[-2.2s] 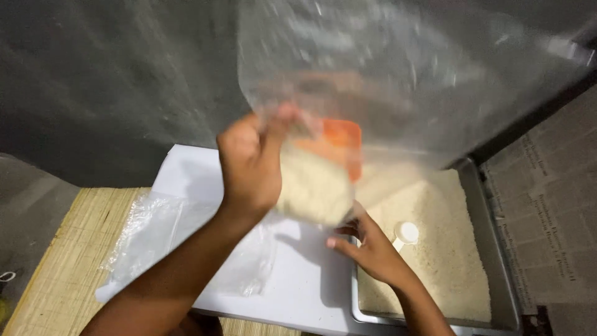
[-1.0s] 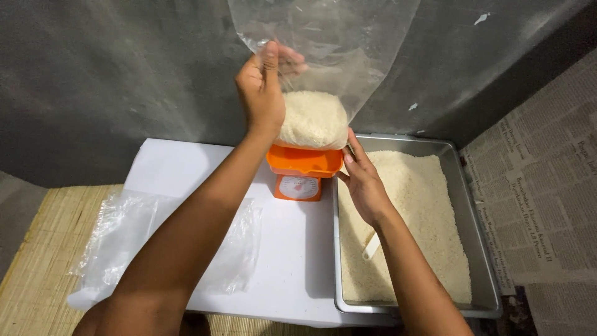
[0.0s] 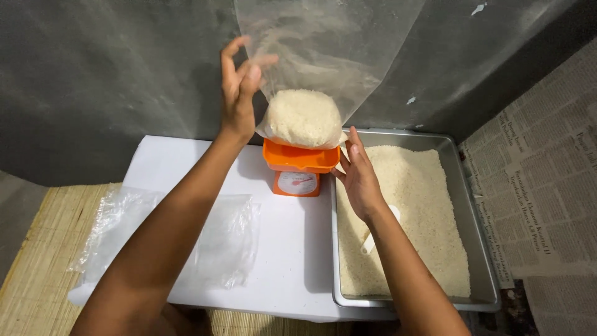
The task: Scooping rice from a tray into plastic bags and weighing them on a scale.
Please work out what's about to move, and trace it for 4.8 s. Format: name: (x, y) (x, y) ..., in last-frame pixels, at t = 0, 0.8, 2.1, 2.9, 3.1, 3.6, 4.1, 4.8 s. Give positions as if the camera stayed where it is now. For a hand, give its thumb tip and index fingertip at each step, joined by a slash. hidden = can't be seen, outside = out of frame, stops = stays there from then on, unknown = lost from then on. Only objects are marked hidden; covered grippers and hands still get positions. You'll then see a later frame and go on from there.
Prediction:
clear plastic bag of rice: (306, 105) (303, 106) (275, 222) (255, 226) (255, 226) (262, 225) (257, 238) (267, 227)
left hand: (256, 76)/(246, 39) (295, 160)/(271, 87) (270, 263)/(255, 209) (237, 192)/(234, 181) (242, 201)/(242, 199) (248, 215)/(238, 220) (244, 214)/(227, 238) (222, 250)/(246, 183)
right hand: (354, 147)/(350, 129) (363, 142)/(340, 132) (306, 252)/(307, 241) (323, 215)/(331, 178) (323, 212)/(324, 192) (306, 229)/(306, 229) (294, 294)/(290, 285) (304, 261)/(327, 270)

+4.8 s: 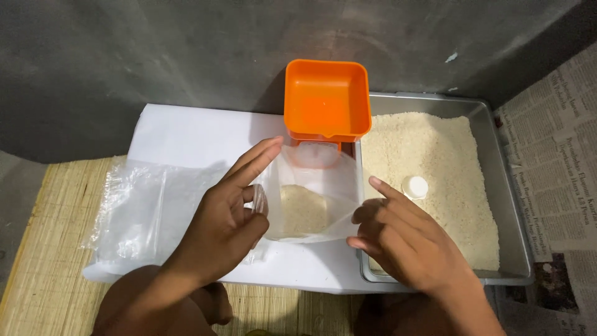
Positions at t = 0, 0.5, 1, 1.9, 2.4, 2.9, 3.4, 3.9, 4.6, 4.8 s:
white plastic measuring scoop: (413, 190) (413, 190) (446, 164) (445, 138) (423, 147) (449, 137) (399, 133) (359, 158) (426, 245) (413, 235)
left hand: (257, 227)/(281, 150) (265, 223)/(282, 147) (261, 229)/(275, 144) (258, 222)/(272, 141) (276, 212)/(280, 137) (281, 200)/(284, 132) (263, 192)/(287, 165) (266, 173)/(285, 163) (387, 299)/(413, 282) (388, 283)/(398, 236)
right hand: (348, 237)/(377, 248) (416, 197)/(421, 206) (428, 187)/(433, 198) (454, 153)/(448, 140) (433, 159)/(428, 151) (454, 147)/(447, 144) (408, 151)/(400, 130) (375, 158)/(375, 157) (438, 236)/(419, 229) (418, 231)/(403, 222)

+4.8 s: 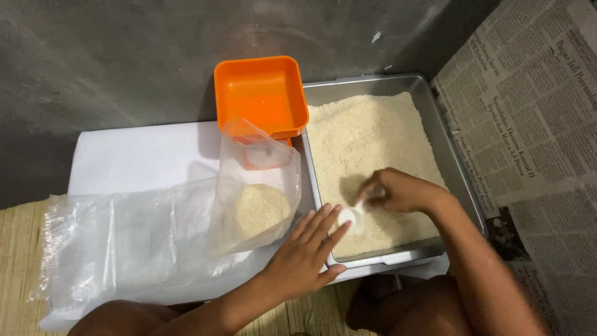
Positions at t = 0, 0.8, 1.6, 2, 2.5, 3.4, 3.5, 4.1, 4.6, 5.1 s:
white plastic measuring scoop: (354, 217) (357, 156) (375, 140) (331, 144) (262, 150) hidden hidden (375, 132) (314, 126) (270, 172)
left hand: (345, 267)/(347, 220) (346, 277)/(342, 219) (357, 322)/(373, 280) outside/(265, 318) (206, 196)/(227, 186) (201, 188)/(208, 192) (204, 188)/(212, 186) (202, 185)/(205, 187) stops
right hand: (371, 210)/(357, 205) (368, 162)/(366, 151) (398, 142)/(396, 136) (356, 141)/(351, 143) (280, 144)/(291, 149) (360, 138)/(353, 118) (354, 148)/(345, 134) (390, 131)/(388, 127) (332, 138)/(326, 117) (294, 159)/(291, 163)

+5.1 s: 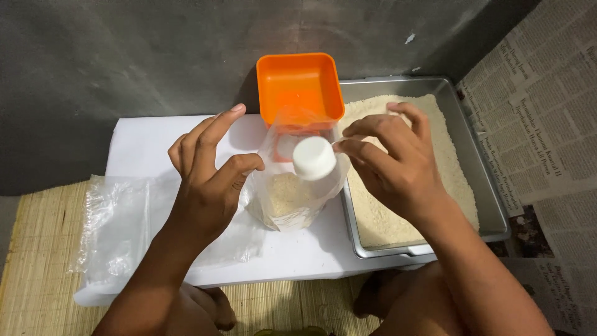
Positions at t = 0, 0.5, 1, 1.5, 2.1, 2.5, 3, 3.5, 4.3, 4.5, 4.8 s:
white plastic measuring scoop: (321, 156) (422, 112) (377, 171) (382, 158) (384, 162) (394, 159) (385, 122) (311, 155) (399, 170) stops
left hand: (261, 165)/(259, 168) (254, 164)/(267, 154) (256, 163)/(271, 146) (253, 165)/(268, 146) (253, 164)/(266, 143) (254, 164)/(265, 143) (255, 160)/(268, 141) (244, 160)/(261, 137) (250, 226)/(258, 193) (264, 231)/(261, 197) (282, 231)/(266, 188)
right hand: (343, 146)/(344, 148) (440, 126)/(436, 108) (378, 166)/(388, 164) (389, 158)/(391, 152) (393, 161)/(388, 157) (404, 158)/(400, 154) (407, 148)/(393, 117) (347, 156)/(334, 153) (333, 220)/(332, 166) (329, 226)/(327, 176) (319, 217)/(314, 177)

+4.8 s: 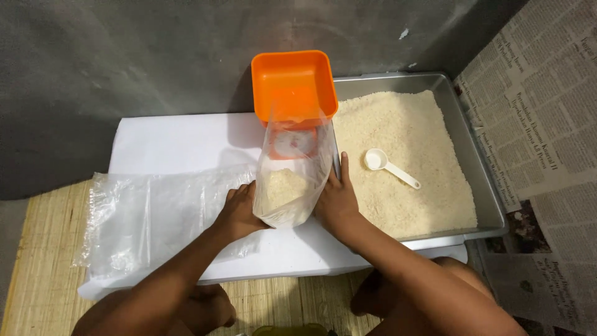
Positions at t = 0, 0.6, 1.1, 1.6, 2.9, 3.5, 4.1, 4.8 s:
clear plastic bag of rice: (290, 177) (292, 186) (272, 141) (277, 44) (280, 26) (288, 35) (287, 42) (294, 52)
left hand: (277, 227)/(262, 185) (278, 225)/(266, 181) (269, 202)/(250, 154) (275, 120)/(252, 51) (280, 88)/(254, 32) (286, 115)/(253, 16) (281, 112)/(256, 24) (290, 106)/(255, 26)
right hand: (313, 213)/(308, 173) (310, 207)/(305, 174) (308, 165)/(301, 152) (322, 112)/(322, 73) (312, 79)/(310, 48) (321, 82)/(317, 43) (331, 83)/(324, 60) (324, 109)/(329, 57)

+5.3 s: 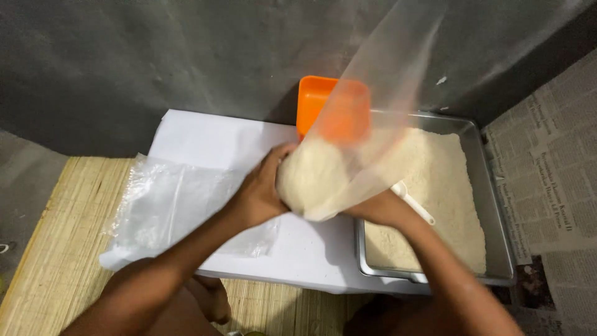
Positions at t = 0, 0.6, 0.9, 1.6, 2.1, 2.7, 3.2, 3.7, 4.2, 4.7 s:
clear plastic bag of rice: (326, 164) (308, 198) (308, 198) (319, 195) (314, 194) (333, 190) stops
white plastic measuring scoop: (409, 200) (409, 200) hidden hidden hidden (402, 200) (401, 187) (428, 171) (420, 174) (404, 179)
left hand: (302, 207)/(295, 144) (277, 232)/(290, 187) (275, 185)/(291, 171) (301, 192)/(320, 188) (301, 190)/(294, 189) (291, 174)/(288, 176) (290, 173)/(287, 172) (289, 171)/(289, 171) (289, 174)/(289, 171) (290, 177)/(295, 169)
right hand: (335, 217)/(339, 172) (337, 214)/(330, 201) (367, 186)/(363, 188) (365, 197)/(360, 198) (400, 192)/(397, 204) (414, 220)/(416, 211) (419, 201)/(417, 200) (445, 183)/(444, 176) (440, 190)/(440, 167) (412, 180)/(417, 171)

